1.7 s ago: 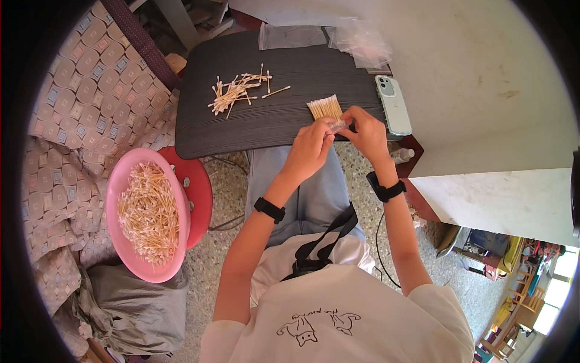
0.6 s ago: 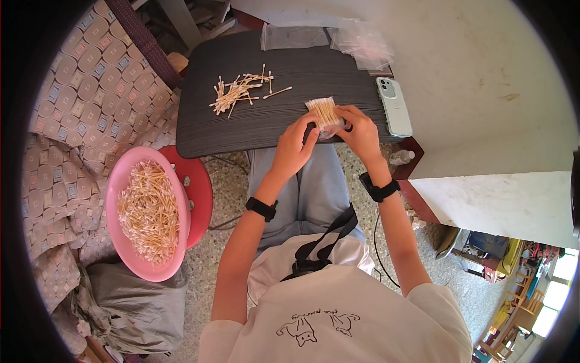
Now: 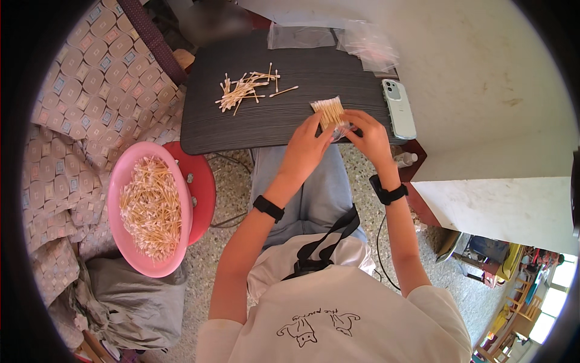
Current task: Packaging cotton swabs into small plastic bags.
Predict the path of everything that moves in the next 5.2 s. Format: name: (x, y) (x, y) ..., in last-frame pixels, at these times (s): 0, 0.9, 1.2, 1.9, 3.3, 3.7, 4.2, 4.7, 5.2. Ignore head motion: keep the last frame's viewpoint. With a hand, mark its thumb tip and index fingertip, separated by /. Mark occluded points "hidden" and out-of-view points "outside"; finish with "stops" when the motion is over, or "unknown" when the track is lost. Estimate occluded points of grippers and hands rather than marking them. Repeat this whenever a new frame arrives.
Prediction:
left hand: (329, 139)/(333, 124) (274, 122)/(273, 106) (244, 112)/(235, 92) (254, 126)/(247, 105) (257, 130)/(259, 115) (259, 131)/(258, 118) (268, 121)/(269, 111) stops
right hand: (342, 130)/(342, 114) (359, 137)/(347, 120) (311, 151)/(298, 140) (279, 136)/(267, 120) (278, 104)/(274, 99) (277, 121)/(271, 114) (280, 118)/(277, 115) stops

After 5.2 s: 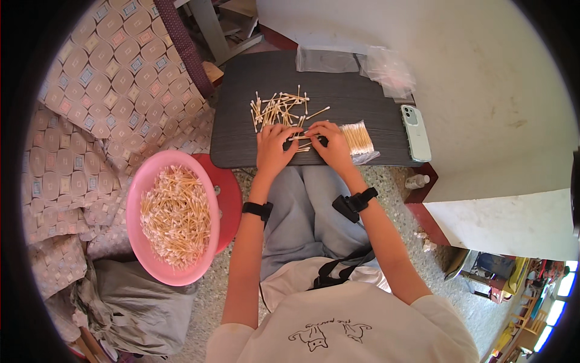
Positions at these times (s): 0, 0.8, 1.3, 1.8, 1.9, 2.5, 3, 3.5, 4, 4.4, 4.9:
left hand: (297, 141)/(300, 130) (289, 143)/(293, 130) (284, 136)/(285, 128) (283, 135)/(287, 130) (283, 135)/(287, 129) (275, 135)/(285, 126) (242, 141)/(238, 130) (218, 136)/(207, 138) (218, 138)/(210, 139) (220, 137)/(210, 140) (219, 146)/(208, 143)
right hand: (311, 138)/(308, 134) (310, 140)/(307, 136) (315, 137)/(313, 134) (315, 138)/(312, 135) (315, 139)/(312, 137) (317, 135)/(312, 131) (477, 216)/(492, 207) outside unknown

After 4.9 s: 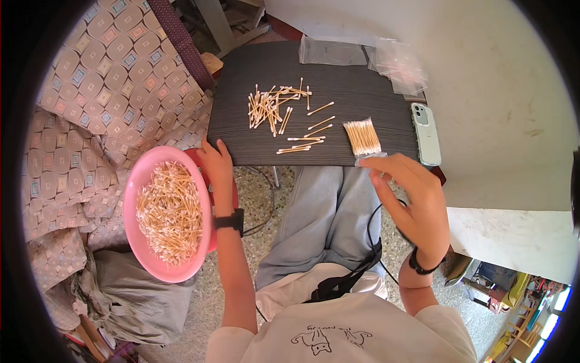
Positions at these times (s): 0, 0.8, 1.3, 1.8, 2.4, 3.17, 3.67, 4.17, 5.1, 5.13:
small bundle of cotton swabs: (300, 145) (300, 145) (307, 140) (306, 141) (305, 142) (308, 145) stops
left hand: (219, 139)/(208, 136) (291, 151)/(289, 146) (296, 149)/(295, 135) (292, 147)/(295, 134) (292, 146)/(296, 134) (293, 143)/(295, 132) (291, 135)/(296, 125) (293, 130)/(302, 125) (302, 153)/(307, 143) (302, 153)/(306, 144)
right hand: (382, 182)/(375, 162) (333, 168)/(327, 153) (317, 148)/(312, 134) (318, 138)/(318, 133) (316, 139)/(316, 136) (323, 145)/(315, 133) (326, 139)/(319, 126) (322, 141)/(316, 122) (321, 154)/(317, 146) (321, 154)/(318, 146)

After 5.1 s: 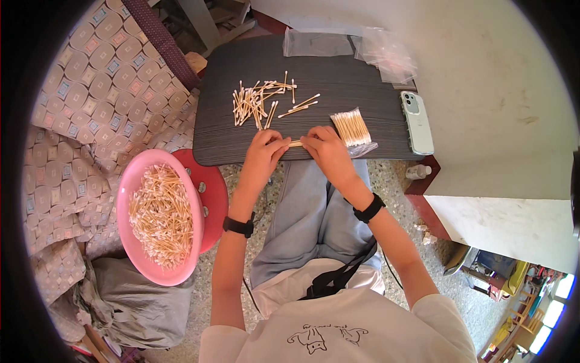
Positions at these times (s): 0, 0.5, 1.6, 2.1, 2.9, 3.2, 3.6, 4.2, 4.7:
small bundle of cotton swabs: (295, 143) (294, 145) (330, 183) (347, 186) (371, 162) (369, 161) (368, 162) (367, 151) (365, 151)
left hand: (287, 149)/(290, 139) (288, 148)/(285, 144) (316, 188)/(326, 178) (336, 185)/(342, 181) (352, 156)/(349, 150) (353, 159)/(350, 154) (353, 155)/(350, 153) (359, 158)/(355, 154) (358, 160)/(355, 156)
right hand: (307, 148)/(302, 140) (309, 151)/(306, 146) (338, 184)/(333, 181) (350, 192)/(346, 184) (378, 171)/(379, 168) (376, 171)/(376, 169) (376, 173)/(376, 169) (372, 164)/(373, 158) (370, 162)/(370, 156)

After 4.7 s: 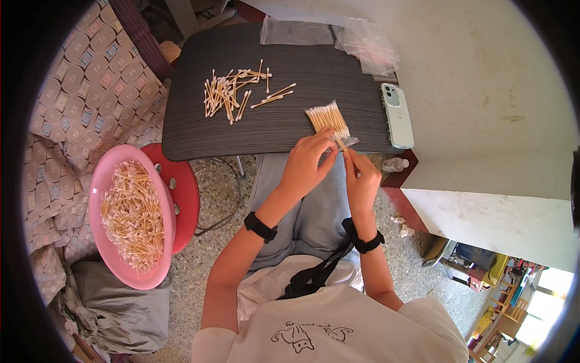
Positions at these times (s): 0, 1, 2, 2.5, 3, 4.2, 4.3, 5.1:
small bundle of cotton swabs: (342, 143) (336, 131) hidden hidden hidden hidden hidden hidden
left hand: (335, 153)/(332, 148) (335, 150)/(333, 144) (332, 150)/(328, 146) (331, 152)/(328, 150) (331, 151)/(328, 143) (330, 150)/(329, 145) (330, 150)/(329, 146) (314, 146)/(327, 126)
right hand: (347, 154)/(348, 149) (343, 138)/(343, 147) (339, 146)/(343, 143) (340, 140)/(345, 127) (341, 139)/(345, 128) (336, 143)/(339, 142) (336, 143)/(339, 142) (337, 151)/(336, 126)

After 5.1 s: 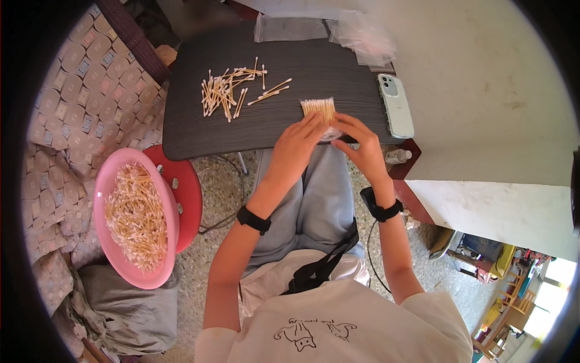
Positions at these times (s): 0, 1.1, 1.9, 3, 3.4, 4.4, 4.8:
clear plastic bag of cotton swabs: (320, 116) (320, 122) (316, 124) (319, 123) (324, 122) (324, 127) (327, 122)
left hand: (314, 139)/(325, 120) (316, 115)/(322, 109) (311, 111)/(321, 107) (324, 135)/(315, 120) (325, 134)/(321, 118) (309, 150)/(320, 122) (309, 143)/(333, 120)
right hand: (337, 144)/(334, 119) (331, 113)/(319, 112) (325, 112)/(317, 108) (329, 126)/(321, 119) (326, 129)/(325, 115) (343, 149)/(338, 137) (351, 144)/(338, 121)

